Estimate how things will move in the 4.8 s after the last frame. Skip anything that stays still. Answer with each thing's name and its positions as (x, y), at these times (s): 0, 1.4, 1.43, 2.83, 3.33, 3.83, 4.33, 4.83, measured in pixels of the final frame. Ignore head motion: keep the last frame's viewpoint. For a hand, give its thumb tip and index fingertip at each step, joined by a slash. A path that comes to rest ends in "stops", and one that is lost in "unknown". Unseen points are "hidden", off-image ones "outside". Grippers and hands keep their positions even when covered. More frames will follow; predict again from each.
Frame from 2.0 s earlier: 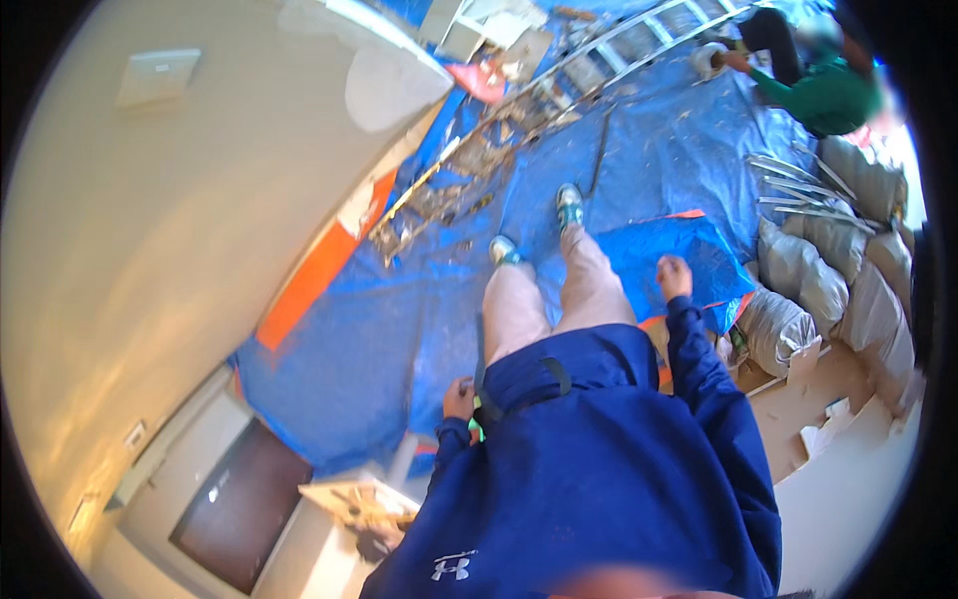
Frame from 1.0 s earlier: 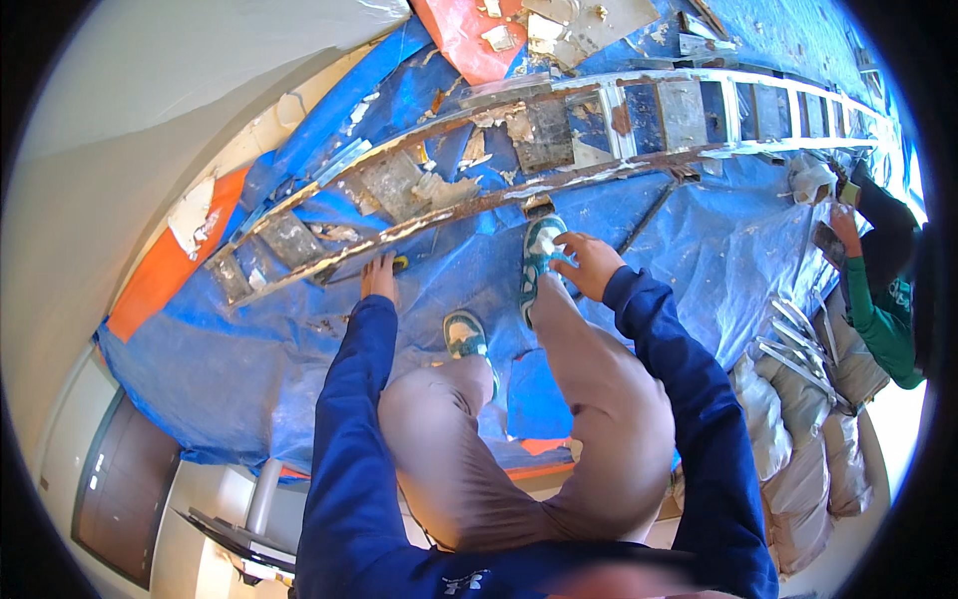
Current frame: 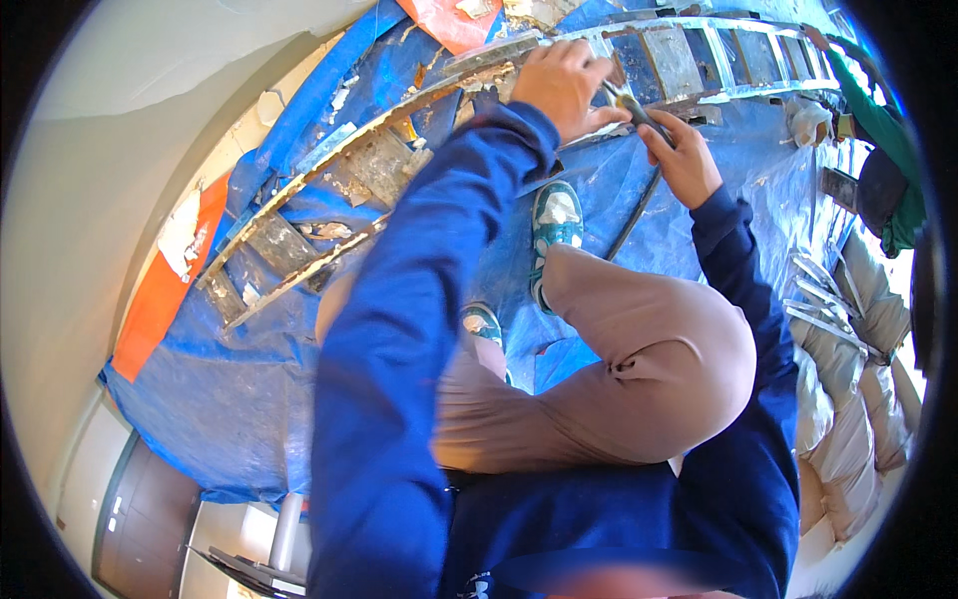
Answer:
yellow and black screwdriver: (632, 108) (605, 84) (604, 83) (608, 82) (603, 72) (592, 69) (603, 74) (574, 84)
left hand: (625, 111)/(599, 72) (584, 57)/(599, 70) (583, 57)/(598, 71) (567, 74)/(579, 79) (519, 81)/(499, 89) stops
right hand: (638, 128)/(635, 121) (614, 77)/(614, 101) (610, 77)/(613, 95) (619, 97)/(628, 88) (613, 87)/(621, 66) (593, 89)/(599, 65) (608, 79)/(615, 63) (599, 102)/(587, 76)

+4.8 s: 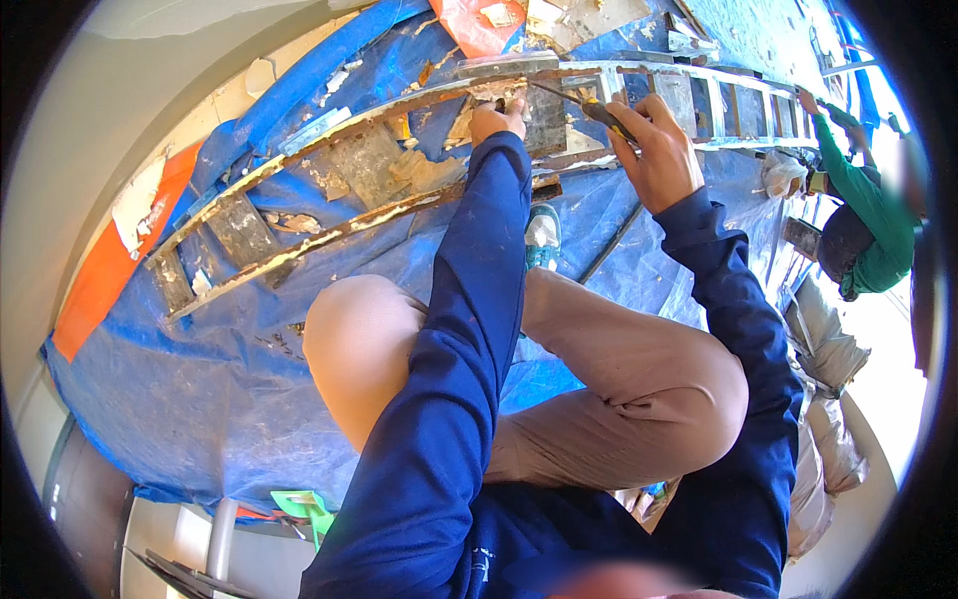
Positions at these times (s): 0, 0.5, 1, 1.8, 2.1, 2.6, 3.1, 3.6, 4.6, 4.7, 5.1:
yellow and black screwdriver: (596, 112) (585, 107) (581, 116) (569, 100) (576, 108) (568, 99) (551, 99) (569, 90) (637, 272) (632, 277) (675, 234)
left hand: (522, 103)/(499, 110) (521, 103)/(496, 108) (520, 102)/(499, 108) (522, 101)/(501, 104) (524, 101)/(502, 105) (523, 100)/(501, 104) (520, 102)/(500, 105) (510, 96)/(492, 94) (497, 82)/(495, 48) (500, 72)/(502, 52) (514, 198)/(517, 172)
right hand: (618, 134)/(612, 108) (605, 127)/(598, 100) (603, 138)/(595, 115) (587, 126)/(585, 90) (582, 119)/(602, 104) (572, 114)/(587, 104) (557, 113)/(564, 96) (595, 105)/(586, 91) (644, 296)/(658, 279) (639, 299)/(655, 282) (689, 230)/(702, 214)

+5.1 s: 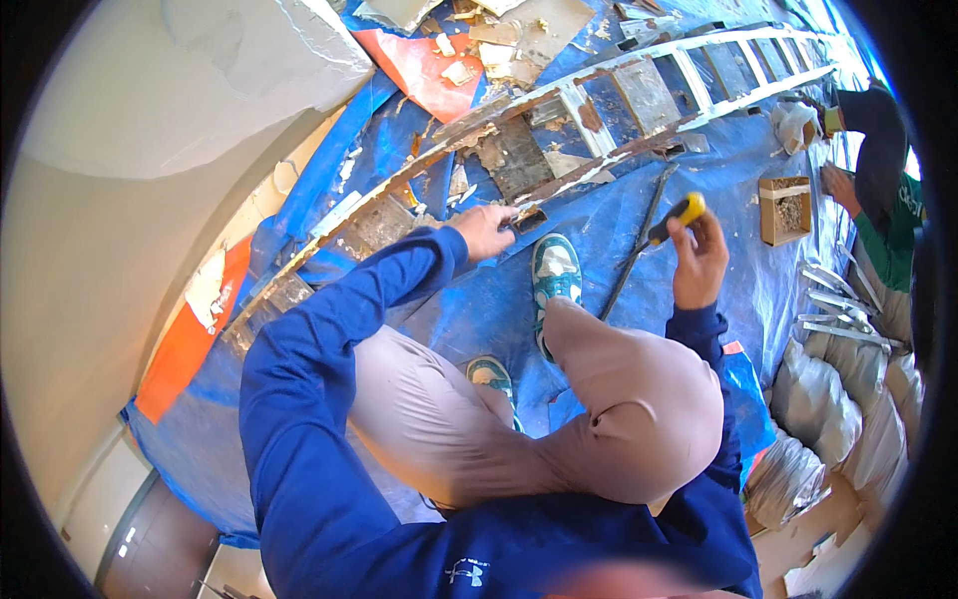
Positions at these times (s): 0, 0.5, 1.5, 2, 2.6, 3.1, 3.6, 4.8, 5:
yellow and black screwdriver: (662, 229) (513, 135) (510, 143) (513, 142) (499, 145) (473, 116) hidden (496, 155) (495, 157)
left hand: (514, 236)/(516, 211) (526, 304)/(529, 234) (524, 308)/(536, 237) (525, 307)/(535, 236) (525, 308)/(535, 237) (516, 314)/(530, 243) (516, 311)/(532, 242) (523, 318)/(541, 251) (521, 316)/(539, 254)
right hand: (673, 221)/(686, 199) (503, 106)/(510, 87) (492, 120)/(506, 100) (494, 116)/(507, 98) (475, 128)/(493, 102) (465, 125)/(468, 94) (460, 123)/(453, 99) (470, 114)/(465, 96) (473, 118)/(461, 100)

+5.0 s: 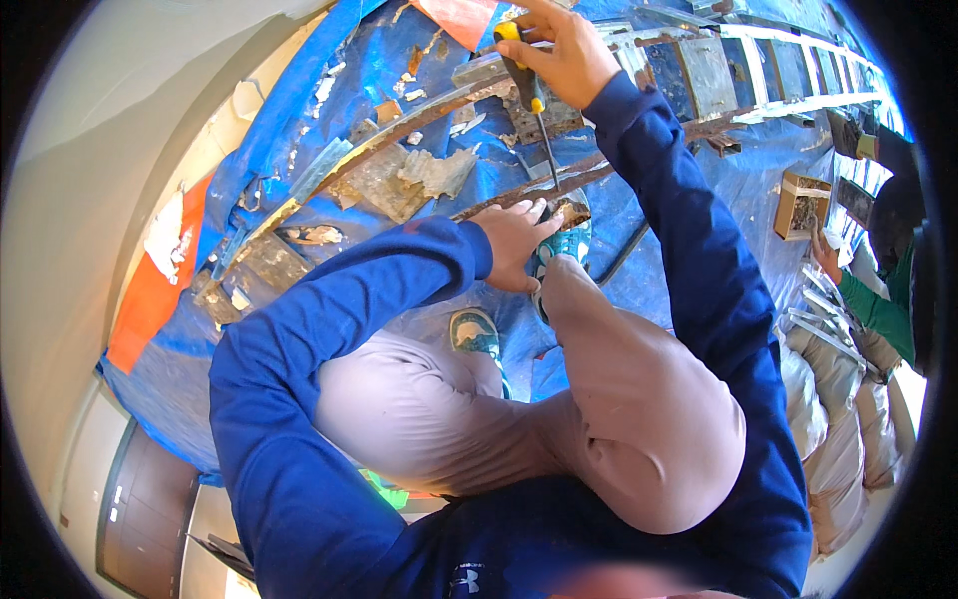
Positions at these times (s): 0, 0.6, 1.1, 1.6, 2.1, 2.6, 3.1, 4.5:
yellow and black screwdriver: (530, 93) (544, 118) (574, 105) (573, 106) (567, 126) (571, 126) (569, 146) (574, 127)
left hand: (529, 283)/(558, 212) (553, 159)/(548, 132) (578, 122)/(582, 100) (585, 134)/(595, 112) (597, 148)/(593, 123) (596, 144)/(593, 127) (594, 168)/(596, 144) (591, 147)/(594, 128)
right hand: (509, 39)/(493, 14) (482, 36)/(500, 66) (555, 76)/(578, 71) (570, 115)/(571, 88) (545, 109)/(609, 113) (578, 118)/(599, 96) (584, 127)/(570, 122) (534, 84)/(557, 92)

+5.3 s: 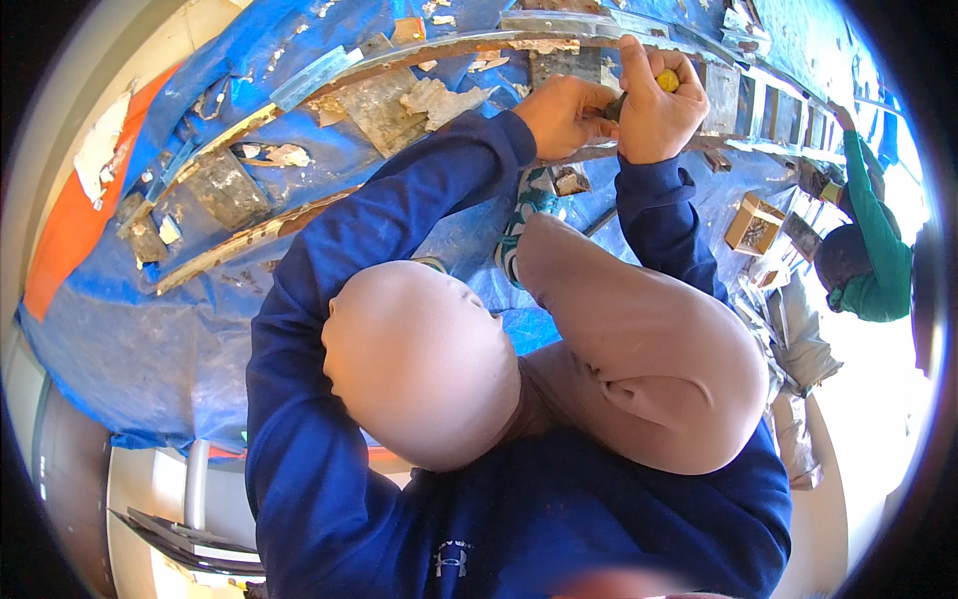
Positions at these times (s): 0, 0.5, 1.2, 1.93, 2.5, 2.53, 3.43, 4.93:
yellow and black screwdriver: (617, 108) (609, 109) (639, 115) (634, 105) (624, 80) (624, 79) (646, 116) (639, 108)
left hand: (618, 137)/(616, 123) (619, 141)/(623, 122) (646, 141)/(646, 120) (652, 136)/(647, 107) (648, 114)/(633, 82) (645, 111)/(628, 78) (663, 143)/(657, 101) (662, 149)/(657, 110)
right hand: (624, 45)/(638, 72) (602, 67)/(626, 86) (657, 119)/(659, 95) (660, 95)/(659, 79) (640, 74)/(665, 60) (638, 69)/(671, 68) (676, 104)/(680, 92) (670, 112)/(652, 83)

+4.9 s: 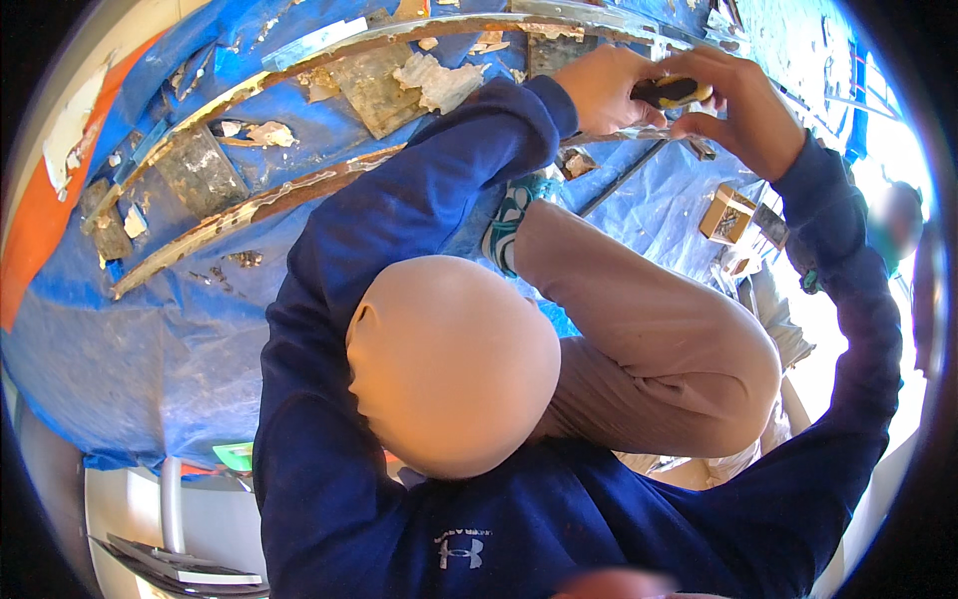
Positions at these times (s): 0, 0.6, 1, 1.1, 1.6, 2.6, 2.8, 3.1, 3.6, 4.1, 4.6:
yellow and black screwdriver: (647, 93) (661, 91) (653, 88) (660, 90) (597, 41) (547, 118) stops
left hand: (666, 132)/(659, 97) (668, 124)/(659, 87) (668, 122)/(667, 91) (666, 119)/(662, 87) (633, 66)/(611, 55) (545, 131)/(545, 120) (543, 130)/(550, 124) (542, 132)/(554, 127) (546, 133)/(550, 121) stops
right hand: (679, 98)/(664, 70) (681, 72)/(686, 55) (686, 98)/(670, 67) (692, 96)/(679, 65) (682, 109)/(682, 98) (543, 138)/(533, 141) stops

